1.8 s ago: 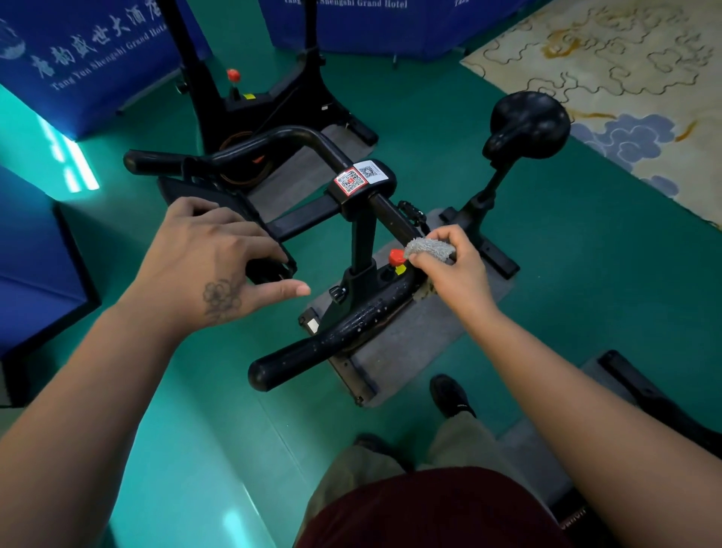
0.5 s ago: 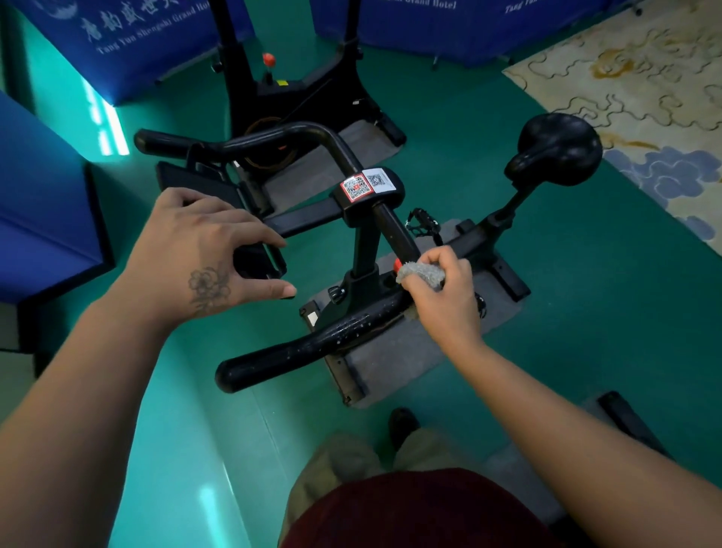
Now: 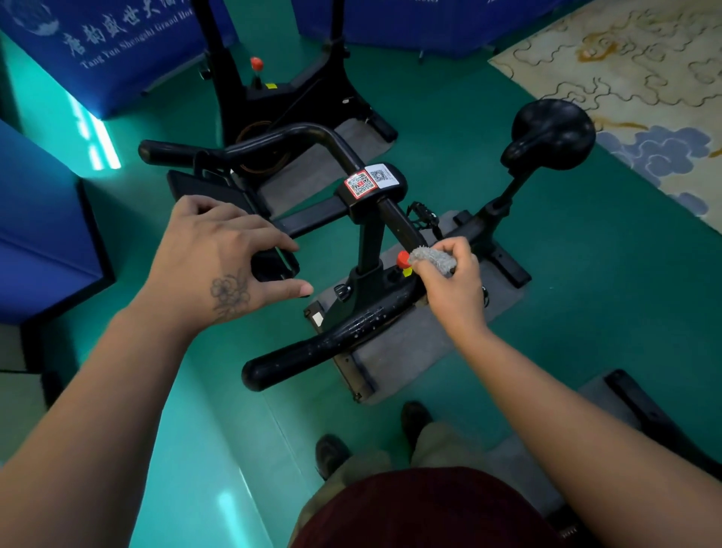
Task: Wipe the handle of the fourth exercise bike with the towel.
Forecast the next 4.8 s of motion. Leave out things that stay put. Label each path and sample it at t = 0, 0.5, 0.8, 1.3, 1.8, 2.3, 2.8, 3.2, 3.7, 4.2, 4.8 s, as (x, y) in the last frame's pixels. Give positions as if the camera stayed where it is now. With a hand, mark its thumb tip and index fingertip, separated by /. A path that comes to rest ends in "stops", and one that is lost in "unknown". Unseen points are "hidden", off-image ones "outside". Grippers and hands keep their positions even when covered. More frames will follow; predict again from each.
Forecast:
small grey towel: (432, 261) (433, 271) (425, 286) (426, 278) (416, 292) (401, 307) (401, 311) (414, 299) (417, 301) (385, 324) (370, 332)
right hand: (415, 260)/(431, 257) (414, 266)/(431, 267) (410, 286)/(427, 287) (428, 270)/(436, 266) (411, 285)/(422, 275) (396, 304)/(405, 296) (392, 308)/(401, 298) (408, 293)/(416, 285) (410, 295)/(419, 286) (380, 315)/(389, 307) (364, 325)/(373, 315)

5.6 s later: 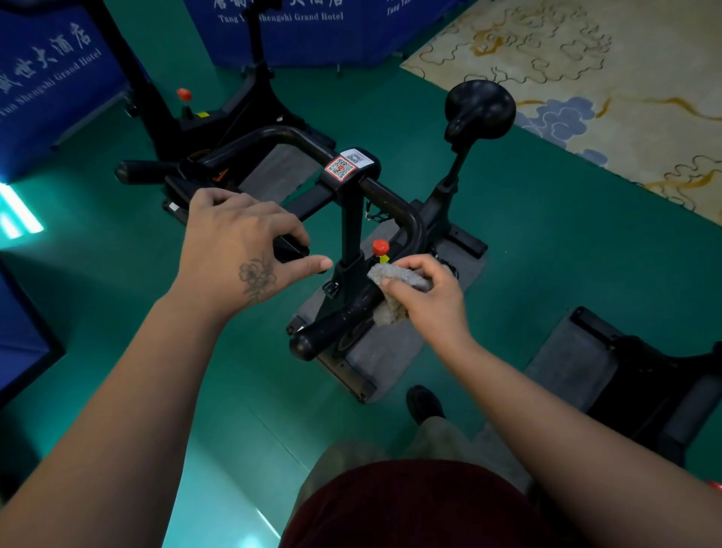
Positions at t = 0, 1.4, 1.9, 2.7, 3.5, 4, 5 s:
small grey towel: (395, 282) (389, 286) (369, 303) (361, 308) (338, 331) (355, 321) (357, 315)
left hand: (332, 254)/(297, 242) (313, 268)/(298, 249) (314, 269)/(298, 246) (313, 269)/(299, 248) (314, 267)/(298, 247) (314, 267)/(299, 247) (320, 253)/(305, 235)
right hand: (384, 281)/(392, 268) (378, 281)/(385, 268) (357, 297)/(363, 288) (344, 300)/(349, 292) (317, 323)/(325, 312) (337, 314)/(344, 307) (340, 320)/(347, 293)

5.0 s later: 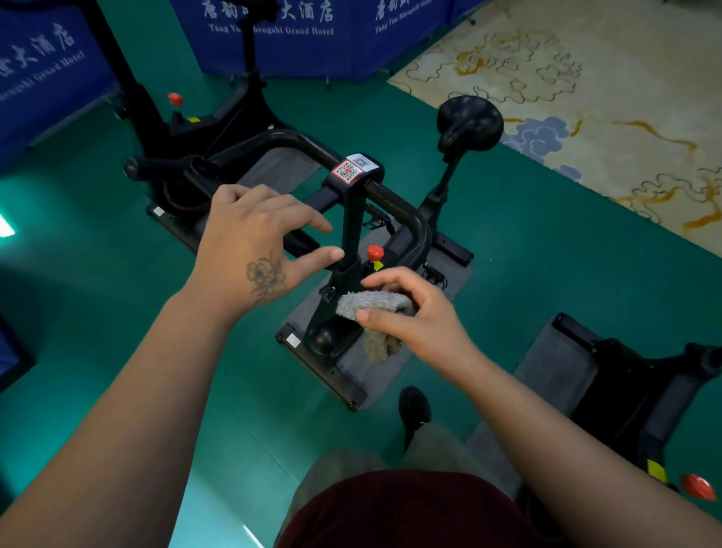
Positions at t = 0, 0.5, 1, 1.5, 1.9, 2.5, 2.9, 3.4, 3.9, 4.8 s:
small grey towel: (375, 308) (436, 263) (466, 219) (390, 206) (370, 212) (377, 205) (386, 207) (382, 212) (377, 209) (405, 225)
left hand: (342, 247)/(324, 231) (421, 276)/(412, 238) (486, 233)/(469, 201) (405, 217)/(385, 207) (376, 210)/(359, 201) (385, 204)/(363, 198) (395, 209)/(379, 208) (394, 218)/(376, 211) (382, 208)/(371, 202) (413, 223)/(400, 214)
right hand: (359, 314)/(364, 288) (431, 287)/(437, 229) (481, 242)/(449, 188) (433, 217)/(405, 171) (415, 180)/(397, 146) (386, 179)/(357, 150) (375, 177)/(347, 152) (371, 177)/(339, 155) stops

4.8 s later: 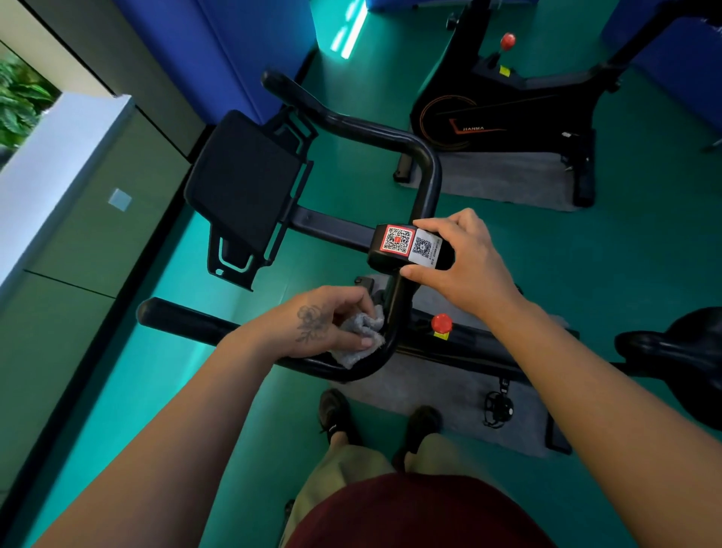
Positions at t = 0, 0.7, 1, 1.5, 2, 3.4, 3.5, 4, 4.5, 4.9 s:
small grey towel: (360, 337) (350, 342) (349, 343) (316, 341) (327, 347) (268, 334) (266, 333) (258, 330) (247, 325) (199, 310)
left hand: (371, 346)/(372, 324) (360, 353)/(363, 333) (360, 354)/(363, 335) (314, 351)/(325, 335) (331, 354)/(332, 342) (270, 347)/(279, 333) (268, 344)/(277, 326) (256, 341)/(269, 319) (251, 333)/(259, 316) (210, 327)/(212, 311)
right hand: (406, 268)/(421, 220) (406, 267)/(422, 217) (406, 266)/(424, 217) (405, 266)/(422, 217) (405, 267)/(423, 218) (407, 266)/(427, 220) (407, 269)/(430, 226) (329, 323)/(338, 286) (312, 321)/(324, 286) (306, 321)/(320, 286)

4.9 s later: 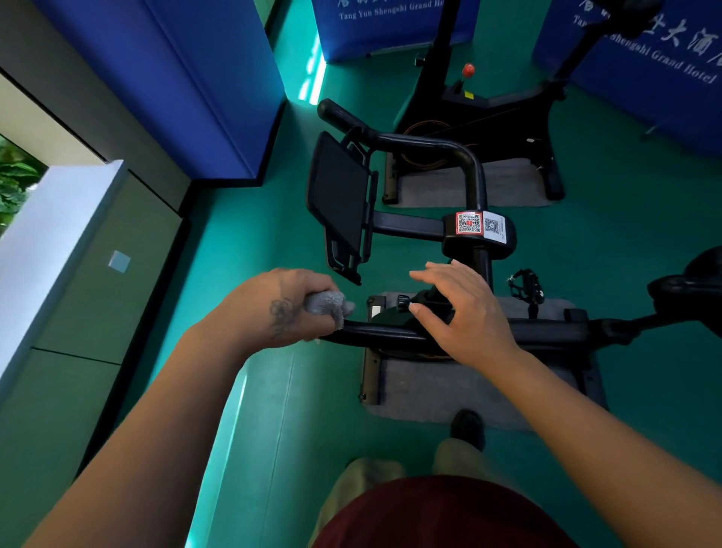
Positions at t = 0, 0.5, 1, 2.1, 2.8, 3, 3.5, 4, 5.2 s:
small grey towel: (327, 306) (312, 305) (300, 301) (309, 307) (293, 301) (308, 317) (335, 322) (307, 316) (348, 327)
left hand: (342, 319)/(336, 306) (322, 323)/(333, 306) (313, 318)/(326, 300) (321, 327)/(330, 303) (316, 324)/(289, 256) (325, 341)/(286, 268) (314, 363)/(270, 311) (274, 321)/(271, 299) (317, 330)/(304, 307)
right hand: (415, 303)/(416, 272) (407, 305)/(407, 273) (414, 308)/(415, 277) (395, 304)/(394, 272) (327, 322)/(323, 255) (326, 327)/(318, 257) (332, 341)/(337, 303) (302, 334)/(302, 300) (336, 348)/(336, 315)

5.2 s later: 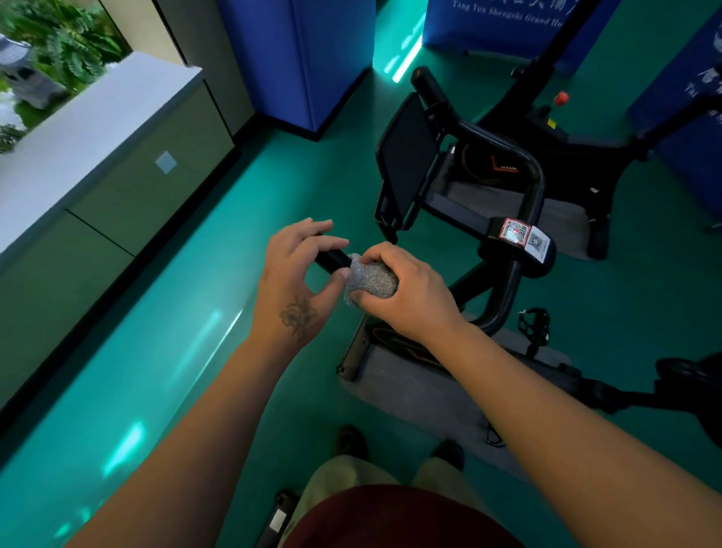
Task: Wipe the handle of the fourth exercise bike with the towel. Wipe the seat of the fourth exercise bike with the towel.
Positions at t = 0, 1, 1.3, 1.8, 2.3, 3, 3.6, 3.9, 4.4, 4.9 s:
small grey towel: (370, 279) (443, 317) (471, 326) (494, 324) (512, 295) (535, 281) (637, 320) (707, 356) outside outside
left hand: (342, 269)/(339, 245) (403, 313)/(392, 286) (435, 322)/(425, 301) (468, 322)/(451, 310) (490, 322)/(474, 319) (515, 306)/(498, 287) (622, 319)/(616, 290) (694, 347)/(687, 314) (721, 365)/outside outside
right hand: (353, 294)/(364, 264) (432, 327)/(435, 299) (464, 337)/(460, 308) (499, 337)/(481, 314) (528, 302)/(503, 286) (547, 294)/(536, 267) (643, 334)/(644, 306) (712, 368)/(716, 342) outside outside

